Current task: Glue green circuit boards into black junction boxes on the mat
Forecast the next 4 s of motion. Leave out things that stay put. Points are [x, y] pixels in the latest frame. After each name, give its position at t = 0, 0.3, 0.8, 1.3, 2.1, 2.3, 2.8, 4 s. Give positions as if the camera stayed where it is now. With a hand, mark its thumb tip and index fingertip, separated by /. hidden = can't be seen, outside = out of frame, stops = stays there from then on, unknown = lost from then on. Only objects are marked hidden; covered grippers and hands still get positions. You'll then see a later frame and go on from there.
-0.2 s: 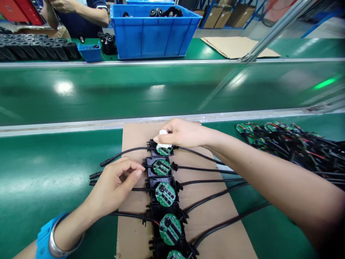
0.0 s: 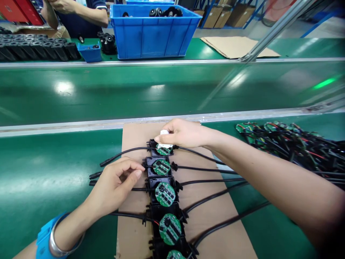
white glue tube: [164, 140] [164, 140] [174, 144] [176, 140] [164, 162] [161, 164] [164, 165] [172, 158]
left hand: [139, 171]/[144, 172] [140, 171]/[144, 172] [141, 173]/[145, 174] [144, 181]/[152, 175] [156, 207]/[165, 189] [155, 208]/[165, 190] stops
right hand: [156, 140]/[175, 139] [156, 139]/[175, 139] [164, 143]/[183, 146] [165, 140]/[185, 140] [154, 162]/[174, 163] [150, 163]/[170, 165] [153, 163]/[172, 165] [160, 157]/[182, 161]

